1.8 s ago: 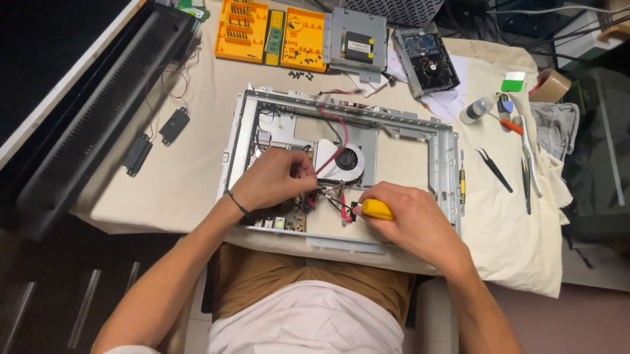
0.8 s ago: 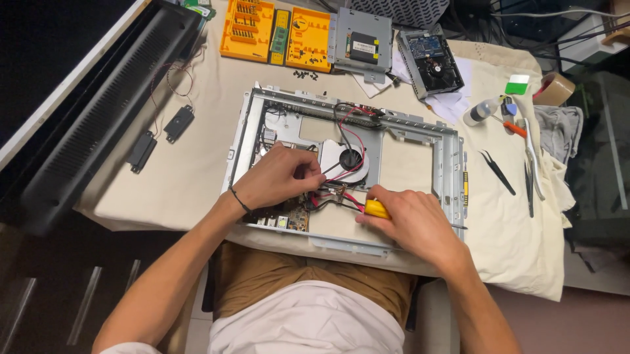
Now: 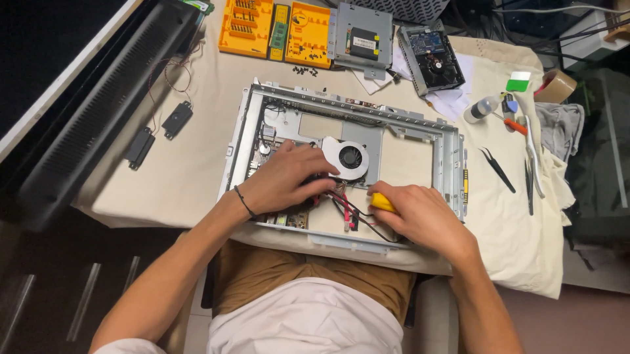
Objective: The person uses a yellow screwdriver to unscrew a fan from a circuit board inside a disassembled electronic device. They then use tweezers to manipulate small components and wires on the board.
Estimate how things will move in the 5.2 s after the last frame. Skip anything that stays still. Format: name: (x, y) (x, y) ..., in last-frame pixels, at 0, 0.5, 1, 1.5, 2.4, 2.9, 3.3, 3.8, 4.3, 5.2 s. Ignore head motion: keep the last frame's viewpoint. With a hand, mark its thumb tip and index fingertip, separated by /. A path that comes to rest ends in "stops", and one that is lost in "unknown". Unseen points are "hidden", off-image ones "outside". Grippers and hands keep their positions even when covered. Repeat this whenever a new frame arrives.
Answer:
yellow-handled screwdriver: (383, 203) (385, 191) (391, 185) (400, 182) (353, 170) (343, 174) (344, 179) (330, 191) (331, 190) (376, 166)
thin fan wire: hidden hidden (325, 169) (325, 167) (314, 161) (311, 171) (310, 174) (299, 183) (299, 183) (341, 156)
left hand: (337, 186)/(336, 177) (303, 187)/(303, 178) (299, 165)/(301, 156) (310, 169)/(314, 160) (294, 159)/(296, 158) (283, 177)/(285, 173) (261, 155)/(266, 143) (277, 183)/(274, 182) (280, 189)/(275, 185) (290, 167)/(291, 163)
right hand: (380, 212)/(376, 201) (375, 199)/(372, 185) (378, 189)/(375, 178) (377, 173)/(378, 169) (330, 165)/(321, 154) (318, 169)/(313, 170) (321, 175)/(312, 178) (313, 185)/(308, 188) (320, 181)/(309, 184) (353, 158)/(346, 157)

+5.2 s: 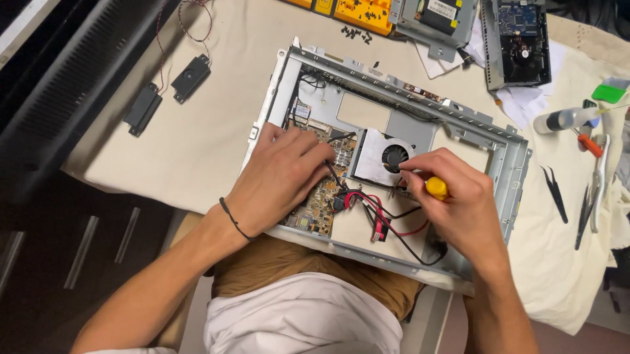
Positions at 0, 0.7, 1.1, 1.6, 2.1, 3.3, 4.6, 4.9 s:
yellow-handled screwdriver: (437, 188) (428, 193) (435, 189) (438, 187) (440, 184) (413, 198) (397, 197) (386, 203)
black cable with flat connector: (330, 167) (320, 171) (338, 167) (332, 148) (325, 141) (339, 132) (340, 164) (340, 164)
thin fan wire: (394, 166) (385, 177) (390, 168) (394, 164) (396, 159) (378, 186) (360, 183) (356, 188)
left hand: (328, 168)/(329, 162) (332, 183)/(315, 170) (342, 194)/(332, 192) (342, 188)/(340, 195) (327, 191)/(345, 196) (330, 144)/(318, 143) (332, 186)/(334, 185) (332, 185)/(334, 185)
right hand: (408, 171)/(400, 168) (402, 185)/(395, 179) (408, 177)/(400, 172) (413, 173)/(404, 169) (412, 169)/(405, 164) (400, 196)/(398, 193) (376, 194)/(374, 189) (371, 196)/(367, 193)

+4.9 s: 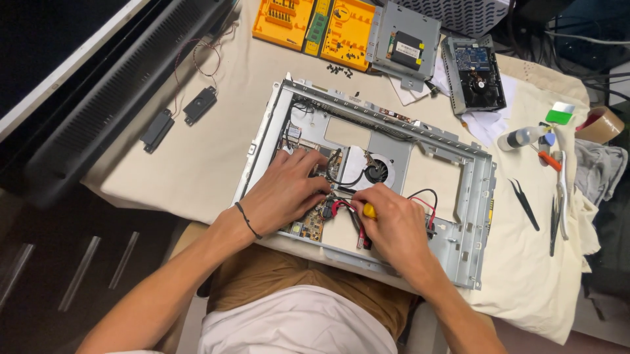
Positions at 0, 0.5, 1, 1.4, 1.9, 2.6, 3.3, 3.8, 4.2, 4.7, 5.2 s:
yellow-handled screwdriver: (370, 210) (370, 207) (421, 198) (369, 207) (346, 203) (335, 203) (328, 204) (327, 202) (330, 207) (331, 215) (327, 215)
left hand: (322, 195)/(324, 195) (321, 202)/(314, 202) (312, 193)/(295, 192) (319, 191)/(305, 195) (309, 201)/(310, 197) (296, 184)/(298, 185) (295, 182)/(297, 185) (297, 181)/(298, 182) (301, 183)/(297, 182) (302, 197)/(299, 195) (302, 201)/(297, 196)
right hand: (356, 205)/(354, 202) (354, 202)/(347, 193) (392, 186)/(386, 176) (344, 196)/(338, 191) (326, 199)/(323, 198) (321, 198)/(319, 196) (313, 204)/(322, 204) (312, 203)/(319, 201) (315, 203)/(318, 201) (316, 208)/(321, 207) (316, 206)/(323, 208)

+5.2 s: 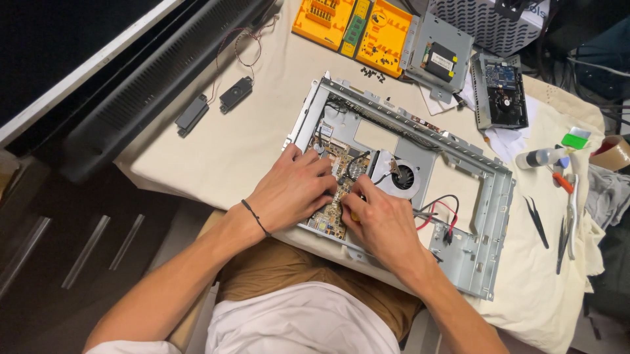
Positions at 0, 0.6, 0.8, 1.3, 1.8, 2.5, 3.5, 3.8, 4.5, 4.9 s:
yellow-handled screwdriver: (355, 214) (354, 215) (354, 216) (354, 215) (355, 214) (430, 275) (452, 258) (465, 255) (468, 250) (464, 243)
left hand: (331, 198)/(326, 194) (330, 196)/(330, 195) (331, 195)/(329, 195) (331, 194)/(329, 194) (336, 198)/(330, 199) (324, 194)/(317, 205) (333, 201)/(330, 195) stops
right hand: (345, 205)/(351, 207) (345, 208)/(349, 209) (344, 208)/(350, 210) (346, 207)/(348, 209) (346, 204)/(347, 204) (400, 251)/(409, 249) (428, 231)/(425, 234) (440, 229)/(442, 233) (442, 228)/(443, 230) (444, 224)/(444, 226)

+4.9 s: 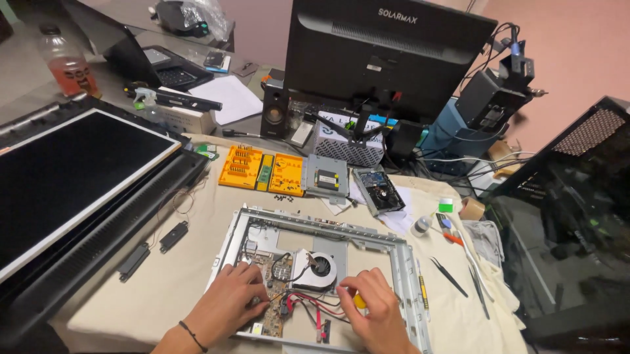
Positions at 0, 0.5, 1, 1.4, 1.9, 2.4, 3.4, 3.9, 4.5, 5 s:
yellow-handled screwdriver: (360, 301) (368, 289) (373, 296) (327, 286) (313, 287) (316, 286) (278, 239) (274, 237) (280, 234) (278, 227)
left hand: (268, 305)/(264, 304) (268, 307)/(263, 306) (265, 308)/(261, 308) (262, 308)/(259, 310) (266, 302)/(265, 298) (227, 252)/(230, 248) (248, 270)/(244, 252) stops
right hand: (340, 290)/(341, 292) (355, 290)/(356, 267) (355, 283)/(355, 275) (320, 279)/(310, 274) (311, 284)/(303, 283) (312, 286)/(304, 280) (273, 236)/(268, 227) (266, 233)/(264, 228) (263, 229)/(264, 229) (261, 226)/(264, 226)

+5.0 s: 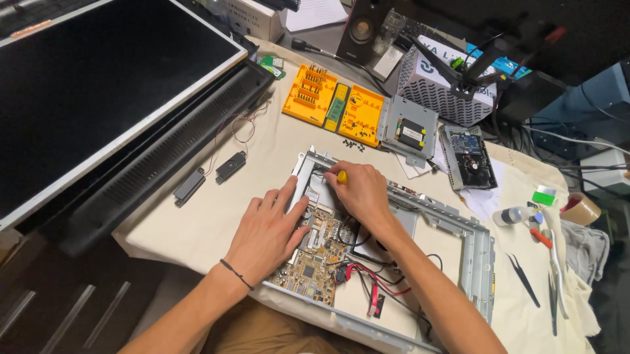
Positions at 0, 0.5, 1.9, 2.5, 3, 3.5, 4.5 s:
yellow-handled screwdriver: (342, 177) (336, 182) (393, 168) (405, 167) stops
black curved tweezers: (524, 278) (524, 278) (524, 278) (516, 260) (510, 228) (349, 187) (342, 190)
left hand: (308, 226)/(306, 201) (308, 227)/(306, 201) (309, 225)/(306, 199) (311, 230)/(311, 199) (313, 221)/(311, 202) (308, 216)/(306, 200) (309, 213)/(307, 200)
right hand: (328, 176)/(330, 175) (326, 177)/(331, 176) (387, 171)/(393, 149) (526, 253)/(528, 251) (513, 239)/(514, 222) (346, 188)/(345, 184) (335, 187)/(333, 187)

